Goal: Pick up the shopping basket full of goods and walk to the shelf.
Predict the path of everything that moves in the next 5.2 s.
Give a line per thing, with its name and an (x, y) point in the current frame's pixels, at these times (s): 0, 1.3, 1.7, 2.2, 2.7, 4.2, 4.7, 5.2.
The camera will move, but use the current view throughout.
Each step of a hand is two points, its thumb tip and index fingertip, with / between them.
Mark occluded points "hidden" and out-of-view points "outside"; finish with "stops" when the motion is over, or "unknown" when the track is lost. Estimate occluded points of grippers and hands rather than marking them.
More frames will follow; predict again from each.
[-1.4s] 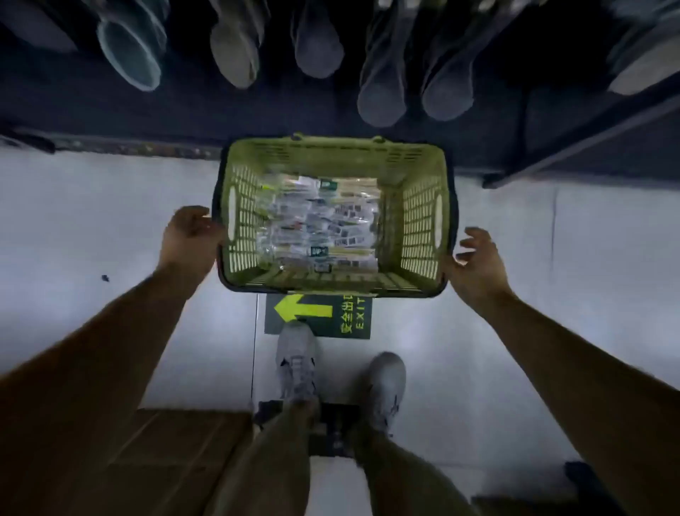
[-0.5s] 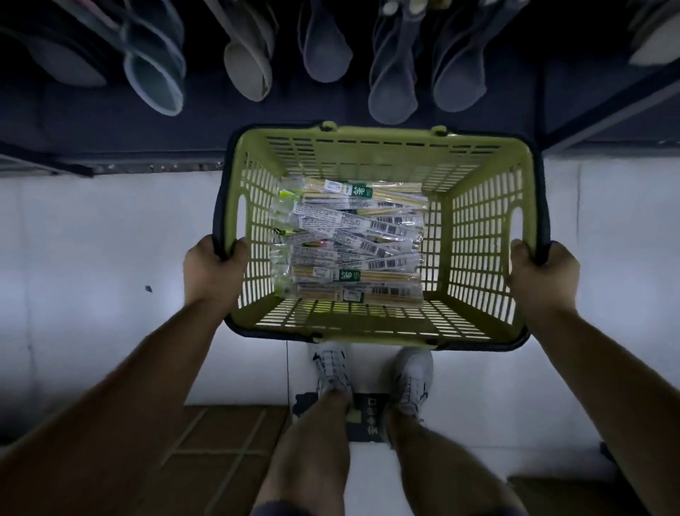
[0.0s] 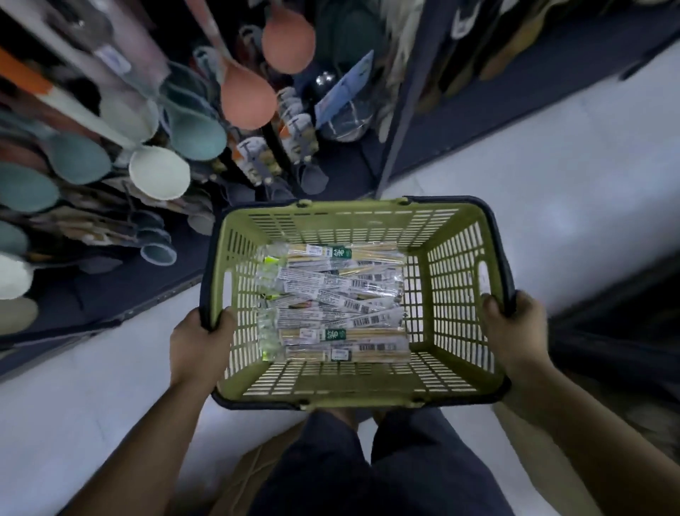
green shopping basket: (356, 303) outside outside outside outside outside outside outside
left hand: (226, 309)/(223, 330) outside outside outside outside outside outside outside
right hand: (489, 297)/(490, 306) outside outside outside outside outside outside outside

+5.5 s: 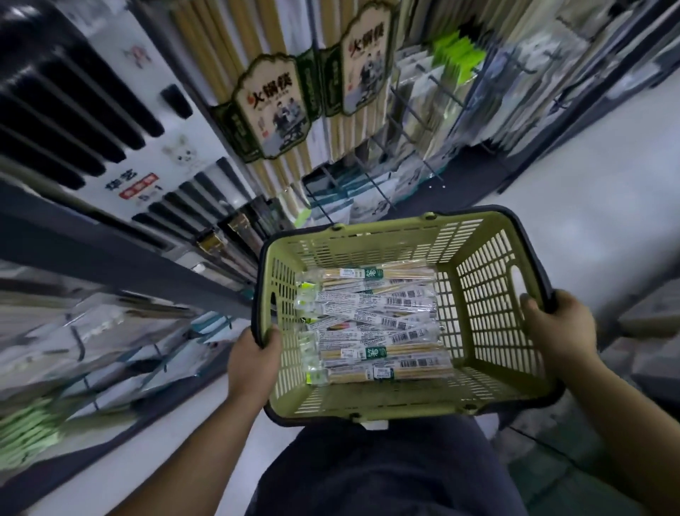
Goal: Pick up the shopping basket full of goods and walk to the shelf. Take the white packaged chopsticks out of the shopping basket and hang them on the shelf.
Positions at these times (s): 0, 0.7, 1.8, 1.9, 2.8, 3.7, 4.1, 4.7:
green shopping basket: (404, 319) (406, 300) (380, 308) (379, 309) (381, 302) stops
bunch of white chopstick packs: hidden hidden hidden hidden hidden (351, 318) (337, 336) (336, 338)
left hand: (271, 331)/(271, 345) (319, 341)/(324, 357) (334, 334)/(337, 345) (333, 335)/(335, 346) (336, 334)/(337, 343) (346, 320)/(344, 319) (329, 328)/(334, 329) (330, 329)/(334, 331)
right hand: (530, 294)/(531, 306) (489, 237)/(498, 254) (423, 272)/(429, 278) (423, 273)/(428, 279) (383, 332)/(373, 316) (359, 325)/(362, 321) (368, 319)/(365, 313) (362, 319)/(357, 313)

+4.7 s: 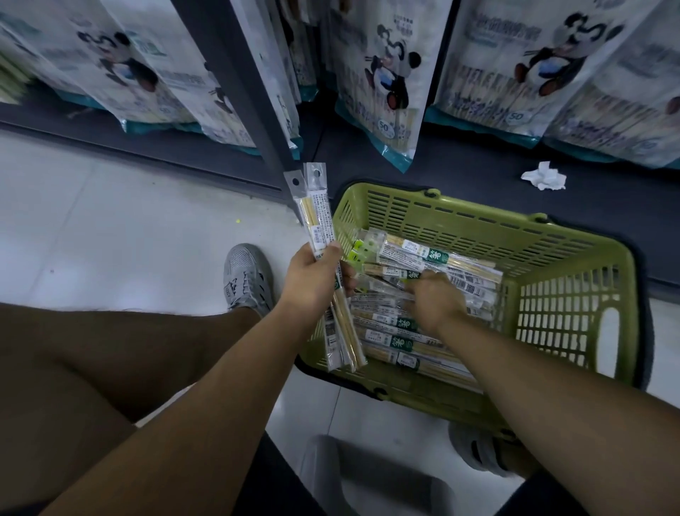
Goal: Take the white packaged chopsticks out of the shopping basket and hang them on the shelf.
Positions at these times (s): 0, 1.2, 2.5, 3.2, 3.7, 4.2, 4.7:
bunch of white chopstick packs: (327, 268) (341, 271) (336, 273) (344, 281) (397, 248) (434, 217) outside
left hand: (334, 242)/(337, 254) (343, 229)/(348, 240) (342, 235)/(345, 248) (357, 242)/(356, 252) (408, 203)/(421, 203) (508, 120)/(488, 123) unknown
right hand: (402, 299)/(404, 284) (417, 251)/(413, 247) (418, 281)/(419, 254) (423, 265)/(433, 275) (405, 212)/(404, 230) (462, 167)/(457, 151) unknown

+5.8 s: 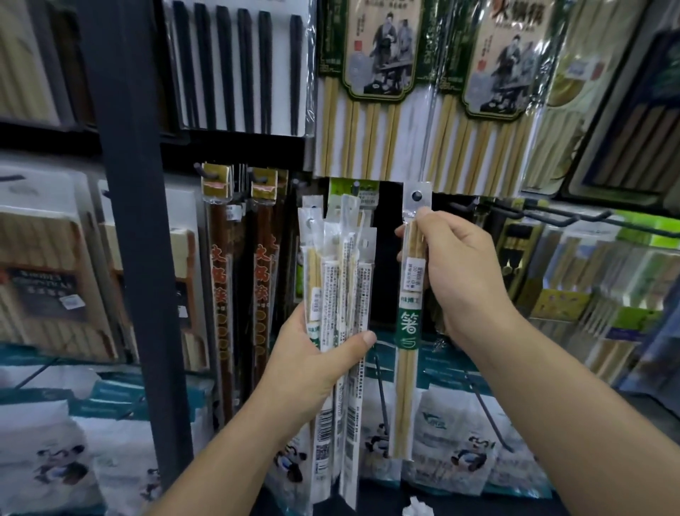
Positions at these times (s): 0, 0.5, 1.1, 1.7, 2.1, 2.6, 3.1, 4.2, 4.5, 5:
white chopstick pack: (409, 321) (392, 290) (388, 296) (388, 296) hidden hidden hidden hidden hidden hidden
white chopstick pack: hidden (361, 361) (396, 335) (408, 328) (395, 287) hidden hidden hidden hidden hidden
white chopstick pack: hidden hidden hidden hidden hidden (377, 345) (406, 326) (406, 282) hidden hidden
white chopstick pack: hidden hidden hidden hidden hidden hidden hidden (371, 314) (385, 313) (389, 331)
left hand: (372, 335)/(346, 299) (372, 337)/(355, 302) (379, 335)/(359, 305) (376, 333)/(359, 305) (372, 333)/(371, 316) (389, 337)/(381, 302) (370, 328)/(368, 305) (391, 325)/(377, 303) (359, 298)/(358, 285) (360, 309)/(366, 299)
right hand: (423, 207)/(401, 239) (412, 225)/(399, 255) (412, 236)/(401, 256) (424, 212)/(410, 239) (419, 235)/(410, 252) (386, 260)/(384, 279) (417, 220)/(408, 236) (369, 265)/(380, 268) (396, 239)/(403, 246) (395, 247)/(404, 249)

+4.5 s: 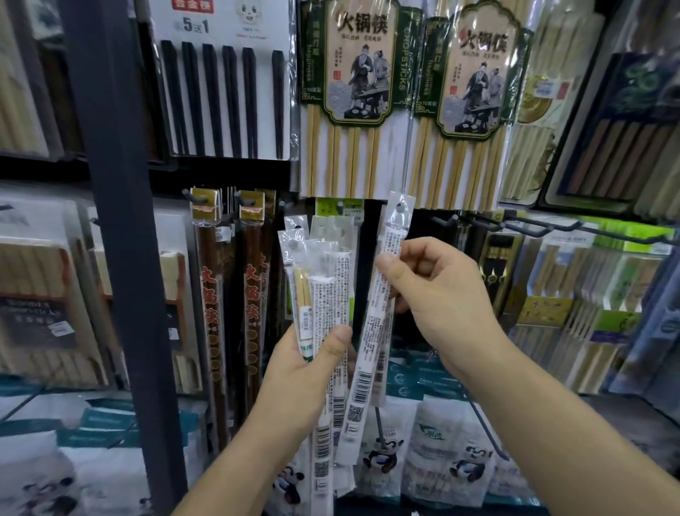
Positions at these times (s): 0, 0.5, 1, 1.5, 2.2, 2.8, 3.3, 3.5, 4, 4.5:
white chopstick pack: (373, 328) (378, 345) (383, 303) hidden hidden hidden hidden hidden hidden hidden
white chopstick pack: hidden hidden (351, 356) (380, 347) (384, 347) (389, 307) hidden hidden hidden hidden
white chopstick pack: hidden hidden hidden hidden hidden (338, 380) (381, 345) (383, 347) (383, 319) (387, 310)
left hand: (346, 315)/(345, 302) (348, 325)/(354, 315) (363, 335)/(363, 321) (340, 324)/(341, 341) (331, 327)/(338, 353) (351, 335)/(356, 338) (339, 331)/(356, 349) (341, 329)/(350, 343) (341, 334)/(354, 338) (345, 329)/(359, 313)
right hand: (381, 255)/(387, 262) (380, 263)/(390, 264) (395, 263)/(398, 287) (394, 250)/(387, 268) (393, 246)/(384, 263) (370, 280)/(372, 295) (399, 240)/(391, 254) (397, 240)/(388, 253) (399, 264)/(405, 277) (369, 277)/(367, 291)

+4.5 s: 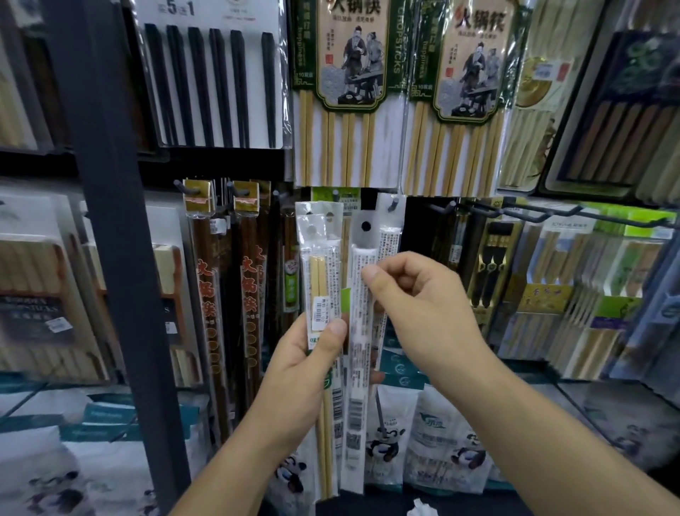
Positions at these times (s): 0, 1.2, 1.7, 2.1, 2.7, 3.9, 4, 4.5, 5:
bunch of white chopstick packs: (325, 349) (332, 345) (315, 340) (314, 341) hidden hidden hidden hidden hidden
white chopstick pack: (359, 351) (352, 345) (380, 330) (380, 343) (382, 311) hidden hidden hidden hidden
white chopstick pack: hidden hidden hidden hidden (344, 338) (377, 337) (380, 330) (379, 317) hidden
white chopstick pack: hidden hidden hidden hidden (329, 322) (328, 337) (326, 336) (355, 338) (371, 337)
left hand: (342, 319)/(357, 303) (358, 336)/(365, 325) (334, 314)/(351, 326) (322, 316)/(336, 326) (349, 316)/(362, 304) (341, 321)/(364, 321) (337, 309)/(361, 319) (367, 323)/(387, 301) (375, 330)/(386, 307)
right hand: (365, 266)/(364, 280) (355, 277)/(356, 289) (391, 243)/(383, 265) (388, 248)/(380, 272) (378, 257)/(372, 277) (393, 240)/(387, 259) (392, 245)/(391, 265) (378, 254)/(370, 274) (392, 236)/(385, 264)

